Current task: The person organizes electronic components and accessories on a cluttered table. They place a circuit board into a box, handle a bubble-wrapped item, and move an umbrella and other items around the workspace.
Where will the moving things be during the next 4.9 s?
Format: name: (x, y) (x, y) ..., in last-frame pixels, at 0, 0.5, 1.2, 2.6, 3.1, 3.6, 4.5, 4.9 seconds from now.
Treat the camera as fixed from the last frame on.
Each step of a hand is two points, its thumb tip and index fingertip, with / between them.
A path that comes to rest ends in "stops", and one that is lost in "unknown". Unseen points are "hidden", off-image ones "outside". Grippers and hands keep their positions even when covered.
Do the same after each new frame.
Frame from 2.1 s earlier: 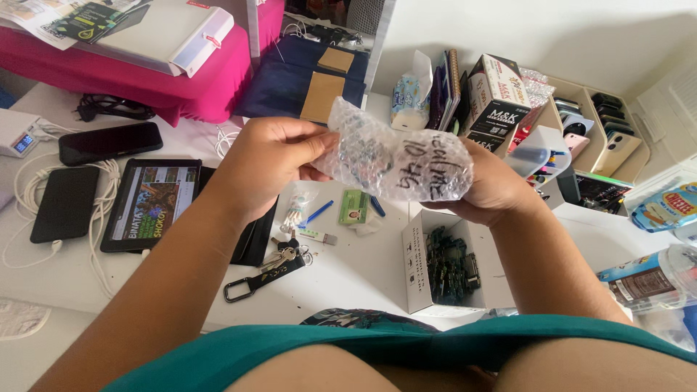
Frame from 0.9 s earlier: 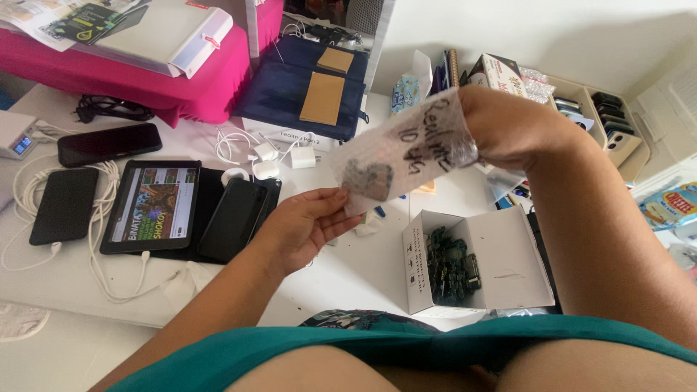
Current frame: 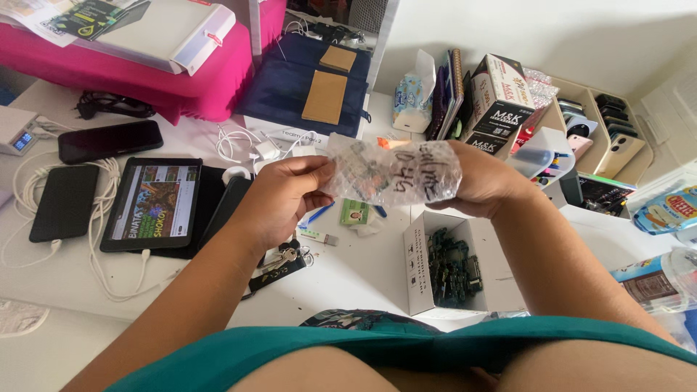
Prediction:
labelled bubble-wrap pouch with circuit board: (392, 172) (393, 185) (396, 153) (400, 160) (401, 152) (400, 157) (434, 144) (474, 163)
left hand: (326, 168)/(336, 165) (338, 191)/(349, 191) (330, 166)/(343, 163) (357, 179)/(364, 171) (357, 173)/(365, 160) (370, 178)/(380, 160) (381, 191)/(392, 177) (419, 200)/(428, 175)
right hand: (411, 172)/(400, 169) (411, 177)/(402, 177) (426, 160)/(408, 149) (425, 164)/(411, 162) (434, 154)/(422, 151) (415, 157)/(398, 152) (481, 145)/(460, 154) (527, 154)/(502, 150)

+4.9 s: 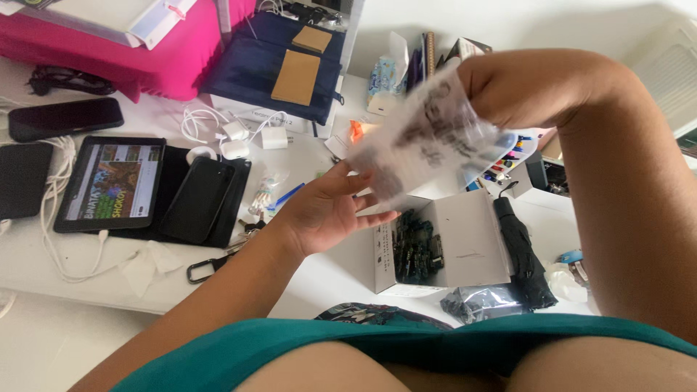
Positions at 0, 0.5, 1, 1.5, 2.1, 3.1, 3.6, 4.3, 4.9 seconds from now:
labelled bubble-wrap pouch with circuit board: (425, 136) (440, 99) (455, 179) (459, 192) (457, 171) (439, 182) (403, 199) (409, 204) hidden
white cardboard box with flap lid: (419, 247) (419, 247) (419, 247) (419, 247) (419, 247) (419, 247) (419, 247) (419, 241) (400, 236)
left hand: (366, 172)/(381, 149) (404, 150)/(412, 148) (437, 153)/(447, 152) (439, 162)/(444, 163) (450, 182)/(448, 184) (430, 195)/(423, 172) (401, 216)/(389, 203) (410, 224)/(400, 220) (373, 210)/(373, 214)
right hand: (476, 128)/(455, 125) (473, 117)/(462, 121) (500, 178)/(477, 162) (495, 211)/(467, 179) (487, 162)/(462, 180) (462, 189)/(454, 174) (518, 206)/(505, 202) (489, 230)/(491, 210) (431, 232)/(439, 199)

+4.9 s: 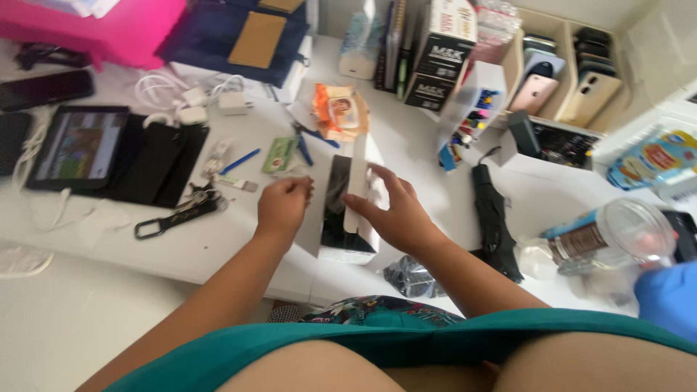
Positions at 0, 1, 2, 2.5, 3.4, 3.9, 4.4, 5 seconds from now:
white cardboard box with flap lid: (348, 209) (337, 203) (345, 200) (354, 201) (356, 207) (355, 205) (349, 199) (351, 192)
stack of green circuit boards: (335, 216) (335, 216) (338, 220) (344, 219) (347, 215) (334, 207) (338, 195) (329, 190)
left hand: (310, 180)/(315, 186) (294, 220)/(300, 217) (352, 226)/(360, 216) (355, 232)/(359, 215) (363, 234)/(367, 198) (357, 228)/(359, 195) (360, 207)/(352, 185) (346, 199)/(338, 206)
right hand: (347, 201)/(372, 168) (363, 193)/(389, 163) (406, 193)/(399, 197) (408, 193)/(402, 192) (396, 192)/(390, 189) (393, 194)/(391, 190) (412, 177)/(416, 160) (408, 197)/(405, 194)

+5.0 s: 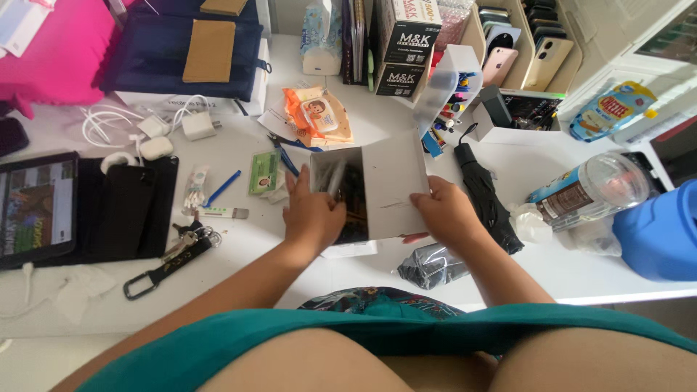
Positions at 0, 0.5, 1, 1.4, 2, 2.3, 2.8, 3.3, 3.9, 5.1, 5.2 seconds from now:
left hand: (343, 206)/(335, 215) (346, 199)/(336, 201) (350, 227)/(334, 222) (341, 222)/(326, 217) (348, 212)/(342, 215) (338, 210)/(330, 214) (334, 214)/(319, 199) (351, 214)/(344, 218) (346, 229)/(324, 226) (347, 228)/(321, 210) (347, 226)/(321, 207)
right hand: (410, 193)/(403, 190) (413, 203)/(403, 201) (412, 211)/(407, 211) (410, 211)/(404, 211) (409, 212)/(403, 213) (410, 211)/(405, 212) (391, 206)/(396, 199) (391, 204)/(394, 196) (407, 204)/(426, 166) (362, 212)/(370, 219) (359, 212)/(366, 220)

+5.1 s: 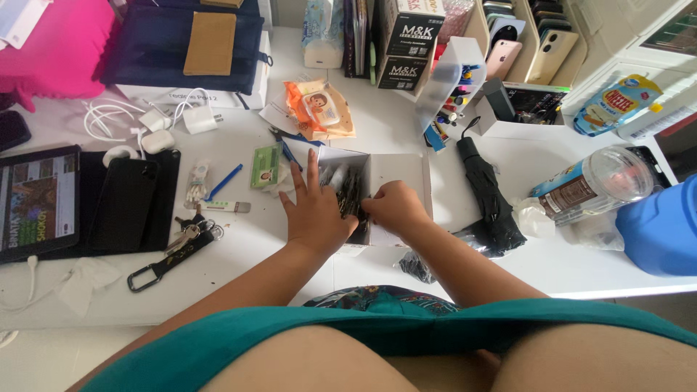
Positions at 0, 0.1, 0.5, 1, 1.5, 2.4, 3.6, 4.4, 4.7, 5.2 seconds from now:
stack of green circuit boards: (351, 203) (350, 203) (352, 201) (352, 201) (371, 207) stops
left hand: (353, 222)/(327, 204) (353, 220)/(326, 201) (358, 220)/(328, 195) (355, 221)/(328, 196) (362, 234)/(343, 200) (320, 195)/(322, 191) (343, 186)/(329, 156) (346, 189)/(328, 149) (346, 188)/(335, 151) (339, 189)/(327, 152)
right hand: (367, 206)/(376, 214) (365, 206)/(371, 215) (361, 214)/(369, 210) (358, 213)/(367, 219) (375, 210)/(385, 184) (351, 202)/(366, 179) (334, 228)/(350, 179) (337, 253)/(352, 187) (335, 250)/(348, 193) (351, 245)/(349, 200)

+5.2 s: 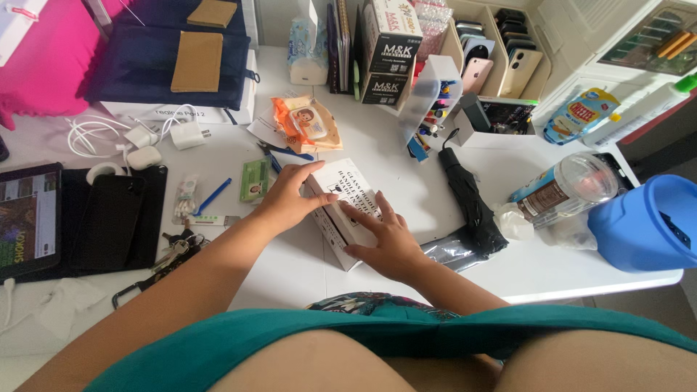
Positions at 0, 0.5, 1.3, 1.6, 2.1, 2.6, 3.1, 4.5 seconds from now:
white cardboard box with flap lid: (346, 213) (352, 216) (362, 217) (365, 219) (362, 210) (365, 209) (366, 208) (353, 231)
stack of green circuit boards: (363, 217) (363, 217) (363, 217) (363, 217) (363, 217) (373, 216) (371, 217) (368, 231)
left hand: (333, 199)/(321, 164) (328, 216)/(334, 177) (333, 239)/(326, 194) (343, 246)/(353, 180) (343, 170)/(319, 143) (361, 223)/(365, 195) (352, 216)/(355, 210) (358, 189)/(356, 188)
right hand: (348, 253)/(343, 210) (365, 254)/(351, 219) (368, 263)/(372, 208) (408, 221)/(421, 184) (425, 172)/(414, 182) (402, 204)/(402, 195) (395, 209)/(397, 206) (382, 215)/(376, 219)

